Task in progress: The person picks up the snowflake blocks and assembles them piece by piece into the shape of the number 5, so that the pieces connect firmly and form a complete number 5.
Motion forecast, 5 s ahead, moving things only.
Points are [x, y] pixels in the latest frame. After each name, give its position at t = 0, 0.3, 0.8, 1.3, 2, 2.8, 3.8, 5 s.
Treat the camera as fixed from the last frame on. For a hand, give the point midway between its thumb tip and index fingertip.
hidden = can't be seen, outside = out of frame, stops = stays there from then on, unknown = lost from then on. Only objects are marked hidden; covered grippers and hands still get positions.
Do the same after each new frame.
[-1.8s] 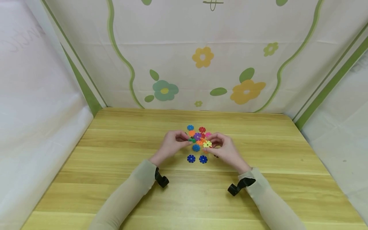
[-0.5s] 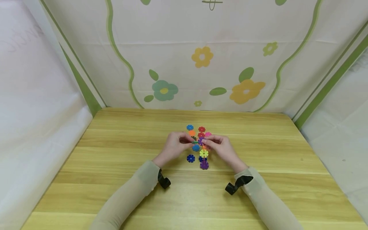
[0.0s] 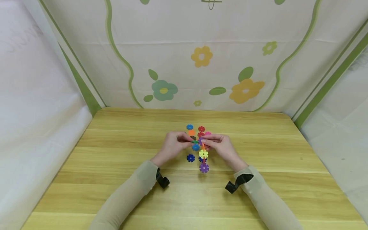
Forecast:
multicolored snowflake block assembly: [204, 154] [203, 154] [203, 152] [209, 149] [211, 149] [211, 149] [208, 150] [206, 152]
green snowflake block: [195, 142] [194, 142] [196, 140] [201, 137] [202, 137] [203, 137] [200, 139] [200, 140]
brown snowflake block: hidden hidden hidden hidden [183, 135] [187, 136] [193, 139] [194, 140]
left hand: [194, 144] [193, 144] [195, 142] [188, 134] [183, 135] [186, 135] [190, 138] [193, 140]
right hand: [203, 140] [202, 140] [202, 138] [208, 135] [209, 135] [209, 135] [208, 136] [203, 140]

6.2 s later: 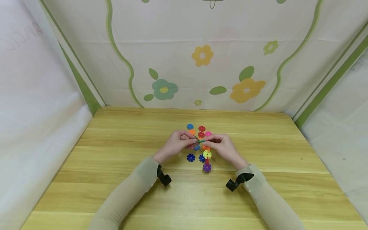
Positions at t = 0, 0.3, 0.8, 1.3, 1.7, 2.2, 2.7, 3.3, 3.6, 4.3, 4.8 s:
multicolored snowflake block assembly: [207, 154] [209, 153] stops
green snowflake block: [201, 142] [204, 141] [206, 140] stops
brown snowflake block: [195, 141] [196, 140] [199, 140] [199, 140] [200, 140] [200, 140] [202, 139] [203, 138] [203, 139] [202, 138] [200, 140]

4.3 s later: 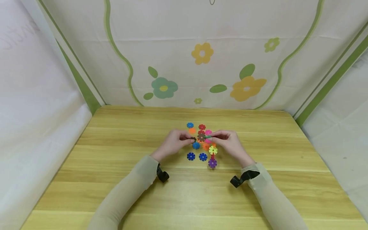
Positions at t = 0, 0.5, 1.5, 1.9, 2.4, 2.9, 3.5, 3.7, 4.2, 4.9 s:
dark brown snowflake block: [193, 139] [193, 140] [196, 142] [196, 142] [196, 141] [199, 138] stops
right hand: [209, 138] [208, 140] [204, 142] [202, 144] [202, 143] [206, 141] [207, 141] stops

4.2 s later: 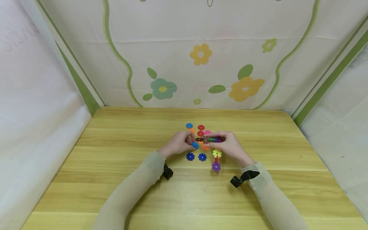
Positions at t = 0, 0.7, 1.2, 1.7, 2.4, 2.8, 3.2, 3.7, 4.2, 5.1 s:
multicolored snowflake block assembly: [217, 153] [218, 154] [218, 154] [216, 155] [215, 155] [216, 156] [217, 157] [217, 157] [214, 154] [206, 146]
green snowflake block: [212, 140] [212, 140] [212, 140] [211, 141] hidden hidden hidden hidden [210, 141] [197, 139]
brown snowflake block: [206, 140] [207, 140] [207, 140] [206, 141] hidden hidden hidden hidden [205, 140] [193, 143]
dark brown snowflake block: [200, 139] [200, 139] [200, 140] [199, 141] [200, 142] [200, 143] [200, 142] [199, 142] [199, 140] [189, 148]
light blue snowflake block: [195, 145] [191, 142] [192, 141] [192, 141] [193, 143] [194, 143] [194, 144] [194, 143] [193, 140] [185, 152]
left hand: [195, 147] [192, 143] [192, 141] [194, 140] [194, 141] [195, 142] [195, 142] [195, 141] [194, 138] [185, 151]
right hand: [207, 141] [208, 141] [207, 142] [206, 143] [204, 143] [204, 143] [203, 144] [201, 143] [203, 141] [198, 136]

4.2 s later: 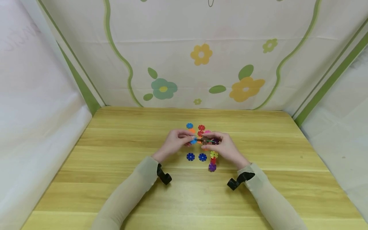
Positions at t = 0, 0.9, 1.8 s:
multicolored snowflake block assembly: [214, 154] [207, 146] [175, 132]
green snowflake block: [210, 141] [197, 139] [165, 129]
brown snowflake block: [205, 141] [193, 143] [163, 133]
dark brown snowflake block: [199, 140] [189, 148] [162, 137]
light blue snowflake block: [194, 140] [185, 152] [159, 142]
left hand: [194, 138] [185, 151] [159, 143]
right hand: [203, 141] [198, 136] [202, 125]

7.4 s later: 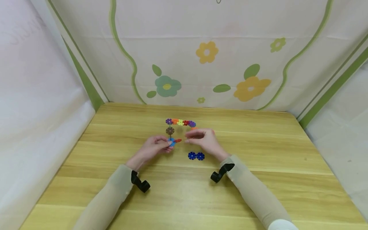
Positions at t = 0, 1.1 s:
right hand: [186, 138] [211, 133]

